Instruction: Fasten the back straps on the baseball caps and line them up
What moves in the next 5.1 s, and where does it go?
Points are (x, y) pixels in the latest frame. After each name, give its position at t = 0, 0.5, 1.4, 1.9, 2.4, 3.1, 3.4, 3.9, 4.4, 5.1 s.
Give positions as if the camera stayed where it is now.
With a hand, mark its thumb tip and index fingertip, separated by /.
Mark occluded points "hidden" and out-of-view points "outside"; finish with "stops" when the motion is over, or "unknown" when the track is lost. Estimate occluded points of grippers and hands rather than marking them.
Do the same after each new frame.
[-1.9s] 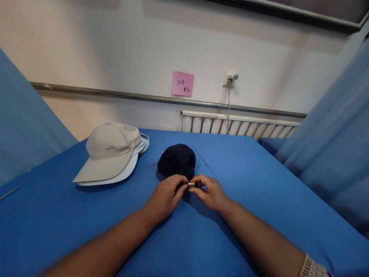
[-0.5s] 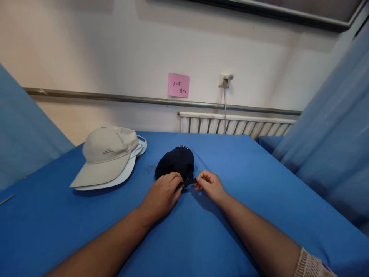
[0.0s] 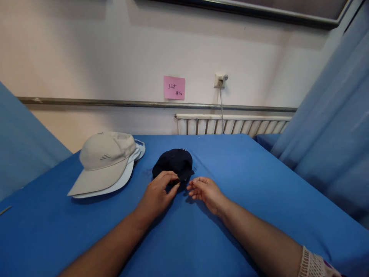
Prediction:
left hand: (178, 185)/(179, 181) (181, 187)/(182, 183) (184, 189)/(188, 186) (183, 185)/(184, 187) (183, 185)/(184, 188) (182, 185)/(184, 185) (177, 182)/(179, 179) (185, 188)/(186, 184) (182, 187)/(185, 180) (179, 182)/(181, 182)
right hand: (191, 179)/(190, 184) (188, 188)/(190, 183) (189, 181)/(188, 187) (186, 186)/(189, 188) (182, 190)/(187, 190) (188, 183)/(191, 187) (191, 179)/(194, 184) (187, 186)/(188, 189) (195, 177)/(197, 176) (189, 187)/(189, 176)

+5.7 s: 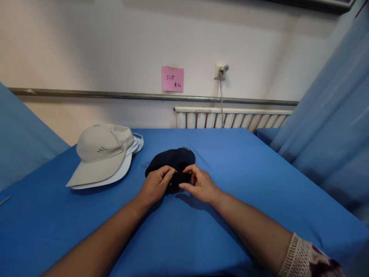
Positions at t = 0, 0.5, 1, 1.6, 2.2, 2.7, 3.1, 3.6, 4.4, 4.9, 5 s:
navy baseball cap: (171, 165) (171, 165) (172, 166) (172, 166) (173, 168) (174, 168) (174, 169) (174, 169) (173, 172) stops
left hand: (175, 171)/(177, 176) (178, 183)/(182, 177) (183, 186)/(185, 185) (181, 194)/(187, 191) (182, 197)/(185, 187) (184, 192)/(180, 197) (183, 192)/(182, 192) (182, 192)/(181, 193) (181, 193)/(181, 195) (182, 203)/(185, 198) (182, 201)/(186, 197)
right hand: (181, 184)/(183, 174) (185, 180)/(185, 180) (186, 183)/(188, 184) (188, 191)/(185, 192) (191, 190)/(190, 189) (189, 189)/(193, 190) (190, 193)/(192, 191) (189, 192)/(193, 179) (187, 194)/(191, 183) (191, 195)/(192, 184) (191, 195)/(192, 184)

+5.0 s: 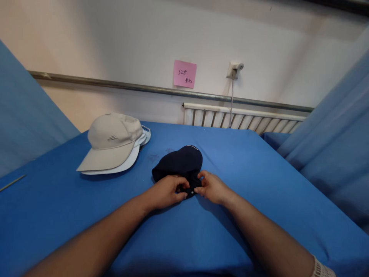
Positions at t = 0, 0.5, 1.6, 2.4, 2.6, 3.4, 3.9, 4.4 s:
left hand: (187, 196)/(190, 192) (184, 195)/(186, 196) (188, 189)/(192, 188) (191, 190)/(192, 185) (192, 192)/(191, 192) (189, 191)/(193, 190) (189, 192)/(192, 189) (188, 195)/(190, 192)

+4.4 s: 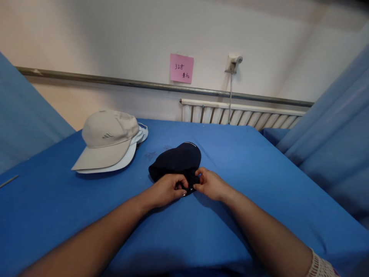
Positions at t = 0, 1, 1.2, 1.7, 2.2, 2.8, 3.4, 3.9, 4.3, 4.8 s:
left hand: (186, 192)/(188, 190) (187, 189)/(191, 189) (186, 190)/(189, 191) (187, 188)/(192, 189) (187, 188)/(188, 190) (188, 183)/(190, 179) (186, 186)/(190, 185) stops
right hand: (195, 188)/(194, 177) (194, 187)/(194, 177) (194, 187)/(194, 177) (193, 186)/(194, 176) (194, 182)/(194, 173) (194, 177)/(195, 172) (198, 182)/(194, 175) (197, 182)/(194, 176) (195, 183)/(193, 177) (193, 183)/(193, 175)

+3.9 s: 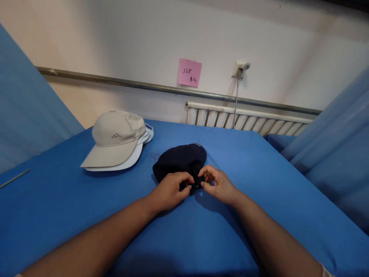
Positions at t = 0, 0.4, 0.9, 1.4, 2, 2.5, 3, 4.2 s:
left hand: (189, 188)/(195, 187) (190, 187)/(195, 188) (192, 187)/(194, 188) (190, 181)/(194, 177) (190, 178)/(193, 176) (194, 187)/(198, 181) (196, 182)/(196, 175) (191, 175)/(189, 173)
right hand: (202, 185)/(199, 178) (200, 186)/(198, 179) (198, 185)/(199, 178) (200, 176)/(201, 169) (197, 181)/(192, 179) (194, 179)/(199, 184) (197, 176)/(199, 175) (203, 172)/(204, 175)

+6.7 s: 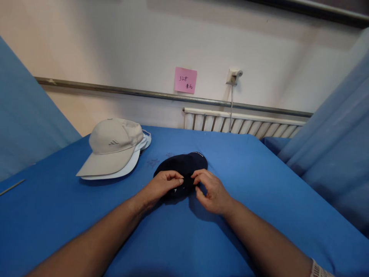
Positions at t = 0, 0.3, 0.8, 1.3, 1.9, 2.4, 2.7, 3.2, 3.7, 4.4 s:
navy baseball cap: (180, 171) (180, 171) (181, 172) (181, 173) (183, 166) (187, 167) (189, 172) (188, 171) (188, 171) (191, 172)
left hand: (186, 181)/(184, 183) (186, 185)/(184, 185) (185, 189)/(186, 188) (185, 190)/(185, 189) (185, 189)/(189, 194) (186, 205)/(193, 211) (180, 184)/(183, 186) (180, 186)/(182, 183) (177, 186)/(179, 188) (178, 183)/(180, 184)
right hand: (199, 189)/(193, 185) (194, 185)/(189, 182) (202, 189)/(197, 185) (193, 193)/(194, 192) (205, 185)/(199, 180) (215, 181)/(208, 176) (212, 182)/(206, 183) (196, 190)/(192, 183) (196, 186)/(195, 186) (198, 176)/(203, 178)

